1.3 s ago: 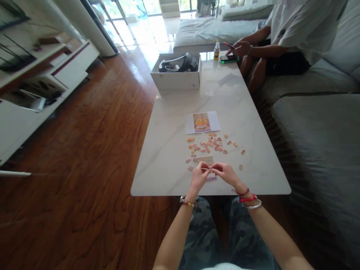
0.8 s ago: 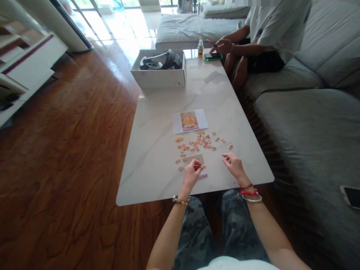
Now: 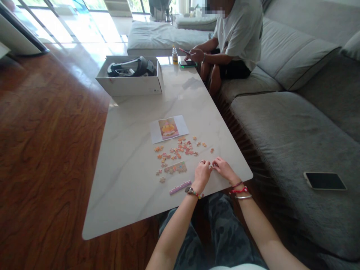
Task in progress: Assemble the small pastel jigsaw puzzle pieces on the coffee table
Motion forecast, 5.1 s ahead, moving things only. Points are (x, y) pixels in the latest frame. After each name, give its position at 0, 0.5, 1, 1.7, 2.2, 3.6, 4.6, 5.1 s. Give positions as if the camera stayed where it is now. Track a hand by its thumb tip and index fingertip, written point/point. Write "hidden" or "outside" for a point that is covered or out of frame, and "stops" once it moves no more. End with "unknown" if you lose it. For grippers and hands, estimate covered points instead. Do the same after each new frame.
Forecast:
small beige puzzle piece: (211, 167) (205, 168) (204, 171) stops
left hand: (211, 169)/(211, 165) (204, 167)/(206, 167) (196, 170)/(197, 169) (160, 178)/(161, 176) (179, 178)/(177, 167) (157, 179)/(156, 169) (181, 176)/(182, 165) (179, 159)/(180, 153)
right hand: (214, 167)/(213, 167) (209, 169)/(209, 169) (211, 162)/(210, 162) (190, 153)/(188, 150) (193, 155)/(191, 156) (203, 150)/(201, 147) (209, 153)/(205, 149) (190, 146)/(187, 146)

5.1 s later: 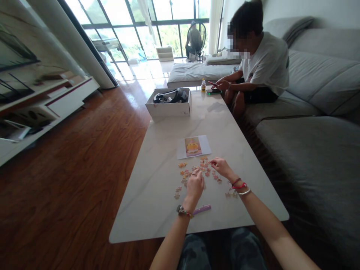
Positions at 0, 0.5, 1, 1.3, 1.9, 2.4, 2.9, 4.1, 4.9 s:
small pink puzzle piece: hidden hidden hidden hidden hidden hidden hidden (211, 185) (208, 154)
left hand: (202, 178)/(203, 172) (207, 160)/(207, 156) (203, 153)/(202, 149) (201, 154)/(200, 151) (204, 207)/(205, 199) (209, 202)/(210, 194) (207, 201)/(208, 194) (201, 183)/(202, 184) (208, 156)/(208, 155)
right hand: (213, 166)/(210, 165) (212, 154)/(210, 154) (208, 145)/(206, 143) (210, 146)/(209, 145) (227, 195)/(224, 193) (228, 195)/(225, 194) (216, 182)/(211, 177) (212, 184)/(210, 183) (210, 153)/(209, 154)

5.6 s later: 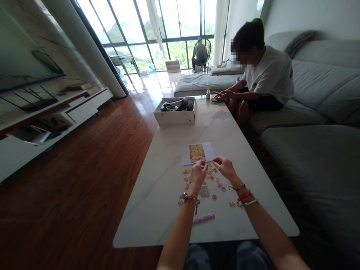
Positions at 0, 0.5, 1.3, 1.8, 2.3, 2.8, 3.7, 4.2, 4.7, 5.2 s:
small pink puzzle piece: (206, 163) (204, 192) (211, 187) (210, 193) (215, 196) (214, 195) (213, 196) hidden hidden hidden
small pink-orange puzzle piece: hidden (218, 180) (215, 184) (220, 201) (218, 198) (217, 196) (216, 197) (213, 188) (213, 189) (212, 185)
left hand: (207, 164)/(206, 163) (205, 194)/(205, 192) (211, 190)/(211, 188) (209, 199)/(212, 196) (213, 198)/(218, 197) (213, 199)/(215, 195) (214, 199)/(214, 196) (210, 197)/(212, 195) (217, 207)/(217, 196) (209, 204)/(209, 193)
right hand: (214, 162)/(212, 162) (218, 183)/(216, 182) (216, 183)/(214, 183) (219, 200)/(219, 201) (218, 199)/(219, 201) (218, 198)/(217, 195) (216, 198)/(214, 197) (216, 187)/(212, 188) (214, 189)/(212, 189) (215, 184)/(213, 185)

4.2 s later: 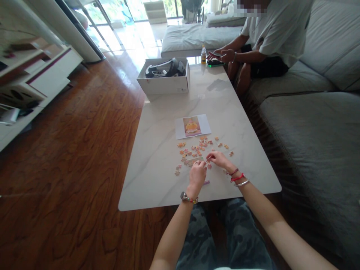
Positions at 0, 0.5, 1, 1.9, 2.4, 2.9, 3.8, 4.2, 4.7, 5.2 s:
left hand: (205, 168)/(206, 166) (211, 176)/(211, 167) (204, 174)/(203, 165) (189, 153)/(190, 151) (194, 154)/(195, 151) (208, 154)/(211, 152) (181, 153)/(182, 151) (195, 155)/(195, 154) (204, 157)/(205, 157) (205, 155)/(208, 153)
right hand: (210, 159)/(206, 160) (208, 161)/(206, 161) (209, 157)/(208, 158) (209, 149)/(207, 148) (206, 148)/(205, 147) (214, 151)/(215, 151) (207, 162)/(208, 161) (212, 155)/(211, 154) (211, 156)/(209, 156) (217, 160)/(216, 156)

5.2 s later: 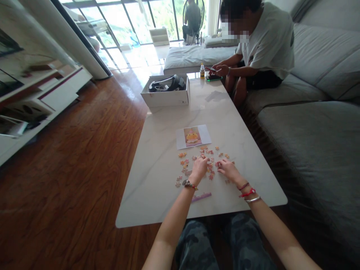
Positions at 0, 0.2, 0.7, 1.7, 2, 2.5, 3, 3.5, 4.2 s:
left hand: (207, 165)/(209, 163) (210, 168)/(212, 169) (205, 167)/(207, 163) (202, 151)/(200, 150) (204, 163)/(204, 162) (212, 165)/(215, 164) (180, 187)/(178, 181) (178, 184)/(175, 179) (175, 175)/(173, 171)
right hand: (219, 170)/(217, 166) (219, 166)/(218, 164) (216, 157)/(214, 154) (214, 173)/(212, 166) (215, 175)/(212, 174) (214, 179)/(210, 177) (234, 180)/(232, 171) (235, 182)/(233, 177) (234, 170)/(233, 167)

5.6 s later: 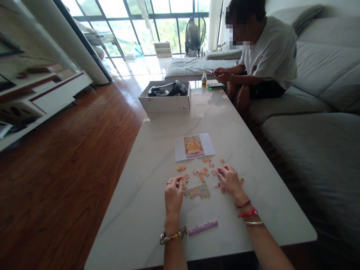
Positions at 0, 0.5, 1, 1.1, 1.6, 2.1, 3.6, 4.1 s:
small pastel puzzle piece: hidden (212, 159) (218, 166) (224, 177) (233, 188) (227, 185) (203, 150) (202, 153)
left hand: (181, 181)/(183, 179) (179, 181)/(182, 179) (178, 183)/(182, 181) (181, 184)/(184, 182) (189, 190)/(191, 189) (206, 190)/(209, 187) (190, 160)/(191, 159) (202, 153)/(201, 154)
right hand: (218, 173)/(217, 171) (214, 163)/(214, 160) (218, 168)/(218, 168) (224, 179)/(224, 180) (232, 191)/(233, 192) (228, 190)/(226, 186) (202, 150)/(204, 150) (203, 153)/(204, 153)

